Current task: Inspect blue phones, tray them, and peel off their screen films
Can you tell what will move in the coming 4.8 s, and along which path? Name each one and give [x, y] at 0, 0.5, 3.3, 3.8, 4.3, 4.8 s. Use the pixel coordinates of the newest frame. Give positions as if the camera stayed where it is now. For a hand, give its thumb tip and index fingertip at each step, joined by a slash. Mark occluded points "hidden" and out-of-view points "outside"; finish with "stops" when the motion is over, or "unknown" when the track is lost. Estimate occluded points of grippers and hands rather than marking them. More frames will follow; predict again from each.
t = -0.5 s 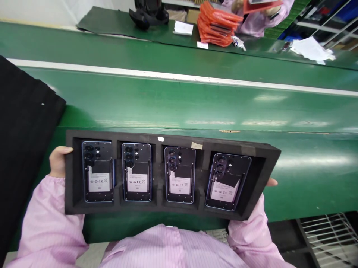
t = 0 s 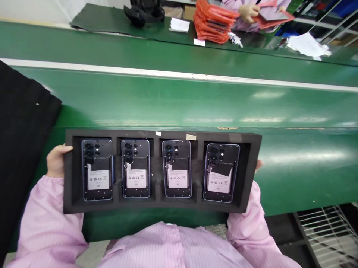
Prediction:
black foam tray: [159, 172] [157, 168] [149, 170] [151, 172] [166, 163] [172, 162]
blue phone: [98, 170] [99, 168] [102, 171] [104, 172] [121, 169] [125, 163]
blue phone: [136, 168] [137, 166] [136, 169] [137, 170] [153, 162] [157, 162]
blue phone: [177, 169] [176, 165] [169, 167] [171, 169] [186, 158] [190, 157]
blue phone: [221, 172] [217, 167] [216, 172] [219, 174] [220, 157] [221, 149]

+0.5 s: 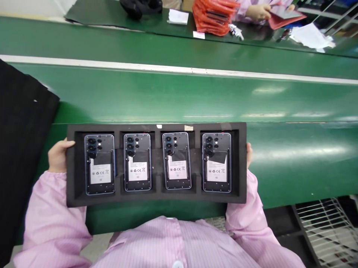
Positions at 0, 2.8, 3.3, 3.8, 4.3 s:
black foam tray: [157, 164] [149, 165] [152, 167] [166, 158] [172, 157]
blue phone: [100, 164] [103, 166] [105, 167] [122, 163] [126, 158]
blue phone: [138, 162] [136, 164] [138, 165] [153, 157] [158, 157]
blue phone: [177, 160] [170, 162] [171, 164] [186, 153] [190, 152]
blue phone: [217, 162] [216, 166] [219, 167] [220, 152] [221, 143]

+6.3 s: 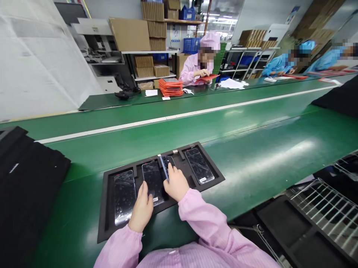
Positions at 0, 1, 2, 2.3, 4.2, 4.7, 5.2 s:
black foam tray: [163, 184] [186, 181] [276, 170] [279, 167] hidden hidden [240, 151]
blue phone: [125, 196] [156, 169] [250, 140] [250, 137] hidden hidden [232, 138]
blue phone: [153, 182] [178, 175] [264, 157] [266, 154] hidden hidden [238, 152]
blue phone: [167, 168] [202, 182] [283, 178] [287, 175] hidden hidden hidden
blue phone: [199, 165] [233, 188] [315, 208] [321, 205] hidden hidden hidden
black foam tray: hidden hidden hidden hidden [8, 238] [150, 181] [167, 184]
clear screen film with red tab: hidden hidden hidden hidden outside [108, 208] [121, 192]
clear screen film with red tab: hidden hidden hidden hidden outside [139, 192] [149, 187]
left hand: [150, 193]/[146, 181] [143, 175]/[132, 166] [184, 179]/[184, 169] [159, 173]/[159, 167] unknown
right hand: [169, 180]/[170, 163] [241, 191]/[237, 192] [330, 219]/[334, 223] [279, 187]/[295, 183] [109, 155]/[117, 152] unknown

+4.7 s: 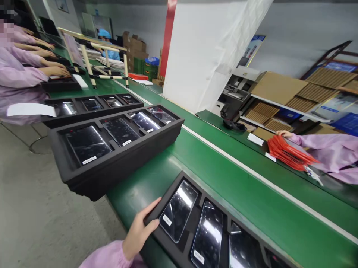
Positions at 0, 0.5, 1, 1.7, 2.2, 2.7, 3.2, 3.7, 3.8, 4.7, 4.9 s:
black foam tray: [221, 238] [220, 254] [218, 251] stops
clear screen film with red tab: [179, 210] [183, 203] [181, 213] [180, 214] [181, 216] [178, 221] [166, 231] [162, 229] [163, 227] [172, 212] [169, 212]
clear screen film with red tab: [208, 235] [207, 234] [209, 225] stops
left hand: [156, 218]/[159, 198] [175, 190]/[173, 186] [186, 181]/[185, 180] [189, 174]/[189, 173] [188, 171]/[189, 170] stops

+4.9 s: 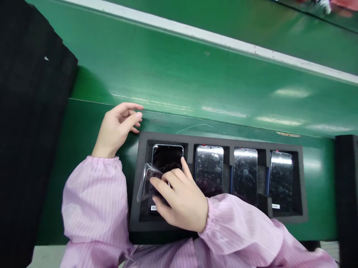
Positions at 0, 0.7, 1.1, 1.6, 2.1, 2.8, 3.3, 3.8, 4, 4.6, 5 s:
clear screen film with red tab: [150, 184] [149, 183] [163, 178] [160, 176] [164, 183] [176, 189] [165, 180] stops
clear screen film with red tab: [209, 173] [209, 173] [209, 173] [209, 173] [209, 173] [209, 173] [209, 173] [209, 173] [210, 186] [225, 193] [209, 193]
right hand: [156, 195]/[151, 181] [159, 185]/[151, 169] [175, 167]/[158, 155] [163, 166]/[156, 163] [176, 169]/[166, 168] [189, 167]/[184, 178] [214, 157]/[207, 151] [205, 156]/[204, 147] [205, 157]/[201, 153] [234, 164]/[239, 172] [211, 190]/[213, 177]

